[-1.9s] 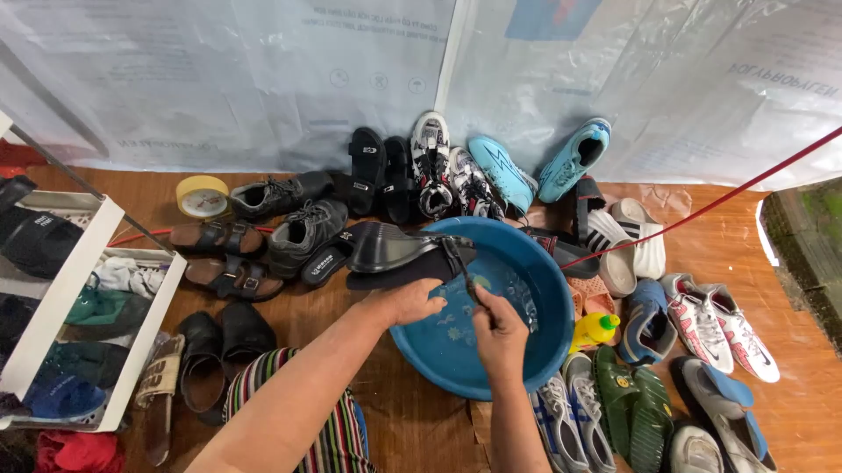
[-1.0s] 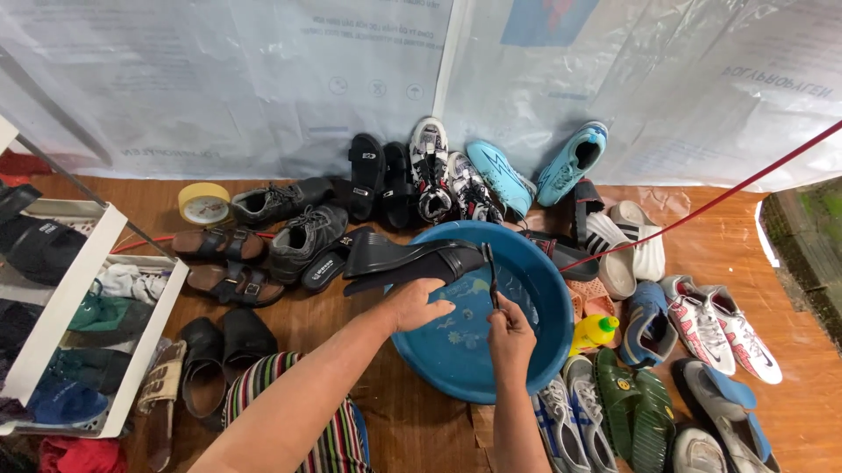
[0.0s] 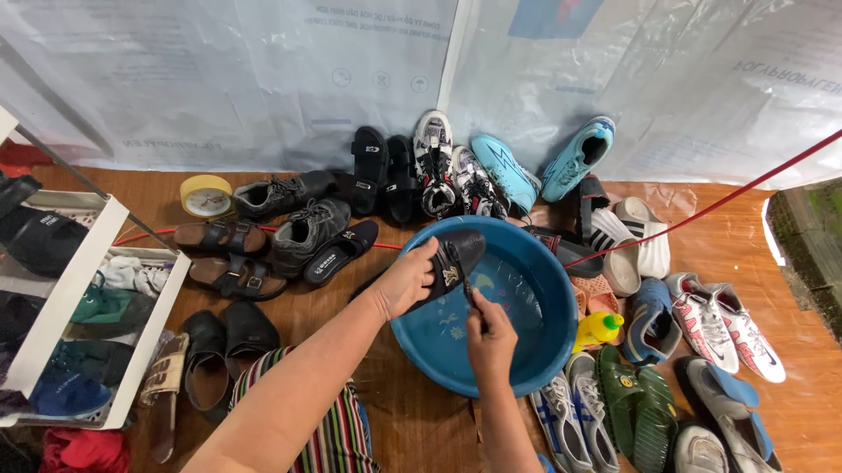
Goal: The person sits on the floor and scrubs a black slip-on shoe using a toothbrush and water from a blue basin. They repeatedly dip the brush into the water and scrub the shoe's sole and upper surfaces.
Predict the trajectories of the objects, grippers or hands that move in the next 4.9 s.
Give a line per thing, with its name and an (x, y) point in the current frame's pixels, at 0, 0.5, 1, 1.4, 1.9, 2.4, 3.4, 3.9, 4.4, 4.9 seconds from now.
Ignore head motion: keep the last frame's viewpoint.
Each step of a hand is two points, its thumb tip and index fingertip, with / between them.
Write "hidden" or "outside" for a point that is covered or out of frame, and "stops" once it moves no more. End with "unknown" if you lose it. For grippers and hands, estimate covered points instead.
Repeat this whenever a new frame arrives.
black slip-on wedge shoe with gold buckle: (429, 269) (428, 273) (427, 281) (424, 285) (405, 270) (407, 272) (405, 251) (413, 244) (472, 291) (468, 292)
black toothbrush: (466, 284) (491, 275) (484, 274) (486, 274) (467, 346) (472, 291) (481, 278) (490, 270) (518, 292) (514, 301)
left hand: (444, 230)/(447, 240) (425, 221)/(436, 240) (410, 213)/(441, 249) (409, 220)/(439, 258) (431, 223)/(421, 244) (434, 219)/(424, 243) (440, 288)/(435, 283) (456, 296)/(425, 302) (441, 328)/(443, 323) (441, 322)/(447, 314)
right hand: (477, 311)/(474, 289) (500, 309)/(500, 289) (494, 306)/(494, 288) (495, 306)/(493, 286) (482, 355)/(473, 349) (479, 310)/(476, 290) (492, 307)/(489, 288) (495, 303)/(499, 287) (490, 298)/(505, 305) (489, 300)/(491, 320)

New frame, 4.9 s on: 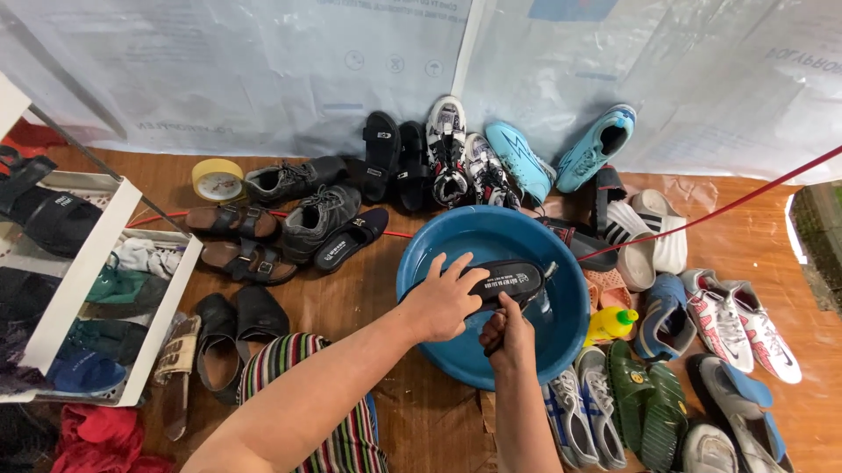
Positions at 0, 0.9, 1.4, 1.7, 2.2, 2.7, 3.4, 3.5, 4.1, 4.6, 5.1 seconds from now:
black slip-on wedge shoe with gold buckle: (484, 285) (486, 270) (459, 260) (446, 252) (459, 259) (460, 254) (461, 268) (460, 261) (450, 260) (458, 265) (478, 295)
black toothbrush: (530, 296) (552, 295) (485, 340) (524, 278) (494, 279) (485, 277) (519, 275) (499, 277) (470, 285) (498, 271) (509, 275)
left hand: (456, 315)/(463, 306) (459, 312)/(456, 248) (441, 271)/(445, 278) (444, 265)/(433, 270) (452, 270)/(443, 272) (446, 267)/(440, 271) (452, 279)/(445, 274) (452, 273)/(445, 270) (440, 290)/(418, 249) (431, 291)/(436, 241) (467, 313)/(448, 260)
right hand: (505, 294)/(506, 314) (546, 282)/(514, 291) (501, 355)/(493, 348) (525, 307)/(528, 284) (499, 309)/(498, 284) (495, 306)/(494, 283) (526, 305)/(528, 282) (502, 307)/(501, 283) (480, 310)/(475, 287) (499, 300)/(503, 285) (489, 301)/(488, 298)

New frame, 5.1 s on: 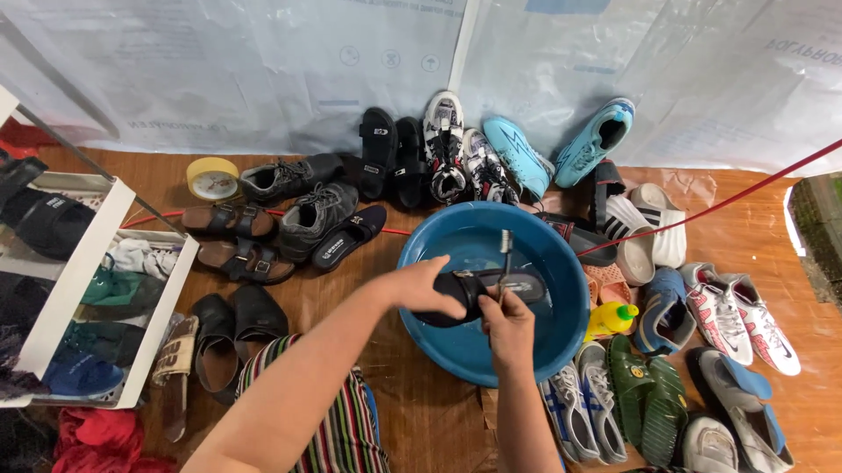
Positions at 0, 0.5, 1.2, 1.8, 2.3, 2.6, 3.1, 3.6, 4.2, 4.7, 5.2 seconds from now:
black slip-on wedge shoe with gold buckle: (474, 292) (466, 310) (422, 264) (419, 241) (418, 257) stops
black toothbrush: (504, 271) (495, 303) (489, 333) (537, 258) (472, 280) (471, 278) (479, 270) (482, 267) (487, 272) stops
left hand: (463, 310)/(443, 257) (453, 315)/(483, 299) (425, 239)/(430, 251) (418, 204)/(434, 207) (412, 173)/(436, 236) (408, 181)/(432, 230) (470, 311)/(451, 267) (455, 296)/(450, 265) (453, 303)/(454, 257) (455, 302)/(456, 258) (464, 304)/(457, 260)
right hand: (484, 297)/(483, 294) (485, 309)/(482, 318) (501, 350)/(499, 354) (541, 290)/(543, 270) (489, 297)/(478, 275) (493, 299)/(483, 278) (503, 299)/(494, 278) stops

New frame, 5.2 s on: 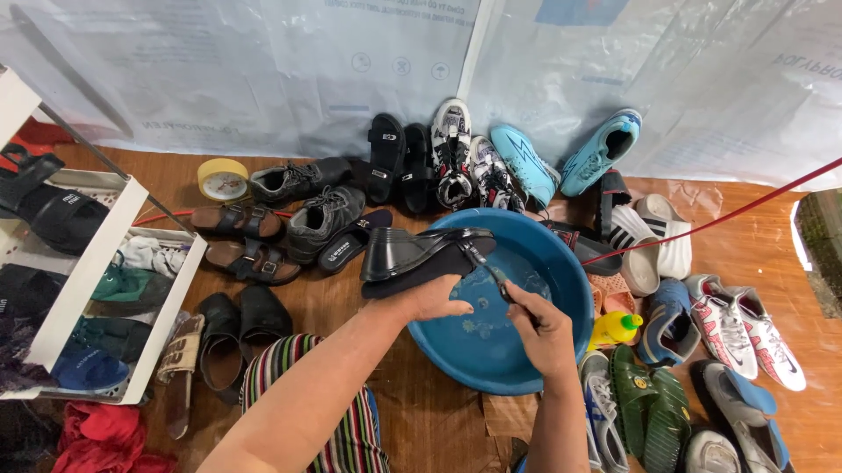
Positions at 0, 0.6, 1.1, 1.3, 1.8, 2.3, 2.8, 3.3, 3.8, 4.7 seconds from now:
black slip-on wedge shoe with gold buckle: (425, 258) (427, 259) (445, 267) (446, 267) (445, 269) (437, 254) (437, 255) (436, 253) (431, 252) (430, 255)
black toothbrush: (496, 279) (499, 276) (499, 281) (498, 280) (492, 292) (489, 283) (483, 288) (491, 346) (485, 277) (477, 282)
left hand: (474, 309)/(467, 265) (504, 315)/(471, 265) (449, 232)/(477, 243) (428, 218)/(475, 236) (420, 214)/(475, 238) (400, 200)/(459, 218) (403, 199)/(458, 217) (411, 208)/(469, 229) (407, 192)/(445, 214) (374, 203)/(434, 208)
right hand: (516, 303)/(509, 281) (515, 301)/(511, 278) (511, 304)/(508, 282) (510, 303)/(510, 282) (503, 307)/(498, 285) (507, 305)/(502, 284) (497, 304)/(493, 283) (505, 358)/(496, 350) (498, 308)/(498, 288) (483, 308)/(485, 285)

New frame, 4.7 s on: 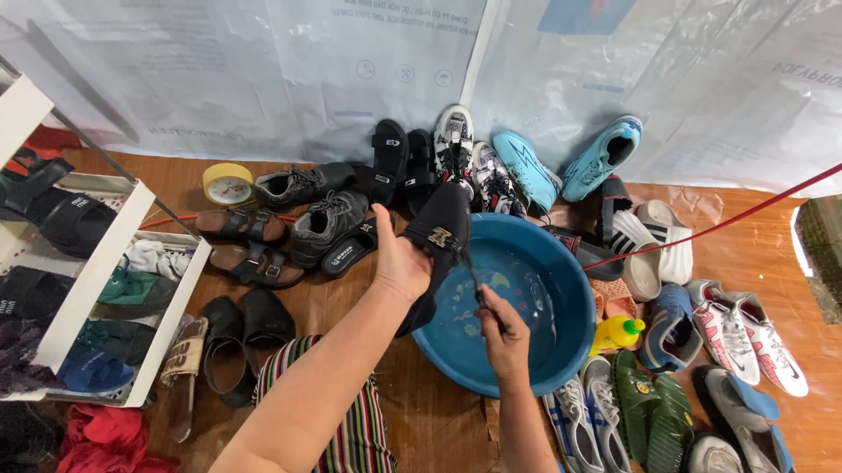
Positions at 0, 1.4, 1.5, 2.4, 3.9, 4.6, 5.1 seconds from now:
black toothbrush: (476, 282) (460, 283) (460, 282) (460, 280) (514, 281) (483, 288) (481, 290)
left hand: (373, 204)/(433, 209) (372, 214)/(437, 213) (370, 212)/(437, 210) (406, 217)/(439, 219) (444, 226)/(440, 239) (452, 216)/(460, 228) (451, 217)/(462, 230)
right hand: (482, 308)/(484, 286) (453, 315)/(459, 292) (453, 316)/(458, 293) (457, 315)/(463, 290) (517, 315)/(518, 291) (489, 314)/(493, 293) (486, 314)/(488, 292)

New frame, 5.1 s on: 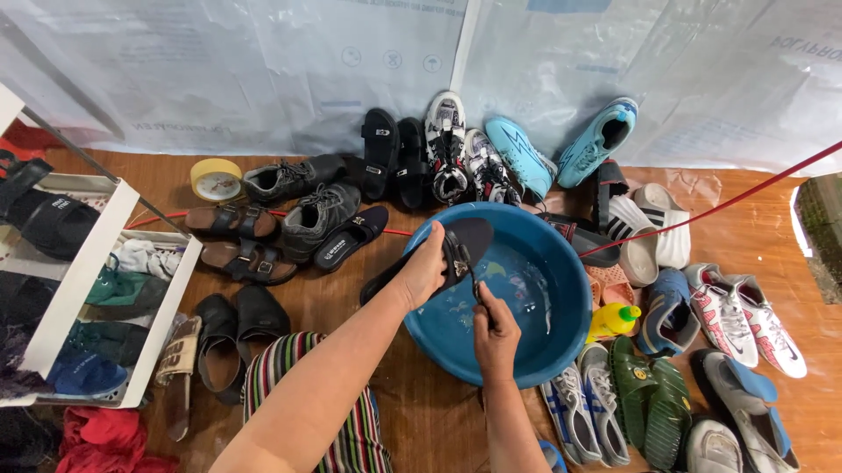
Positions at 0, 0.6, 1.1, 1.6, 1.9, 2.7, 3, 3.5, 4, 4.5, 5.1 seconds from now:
black slip-on wedge shoe with gold buckle: (432, 263) (423, 257) (418, 250) (424, 256) (428, 257) (423, 255) (420, 250) (436, 244) stops
black toothbrush: (475, 282) (487, 278) (485, 270) (483, 270) (488, 269) (483, 270) (490, 266) (480, 272) (485, 275) (477, 273) (473, 270)
left hand: (440, 210)/(453, 222) (470, 290)/(456, 259) (451, 277)/(456, 262) (453, 287)/(459, 272) (457, 288)/(459, 281) (456, 286)/(456, 275) (462, 279)/(453, 274) (445, 257)/(452, 243) (445, 257)/(451, 239) (438, 235)/(442, 230) (416, 212)/(442, 215)

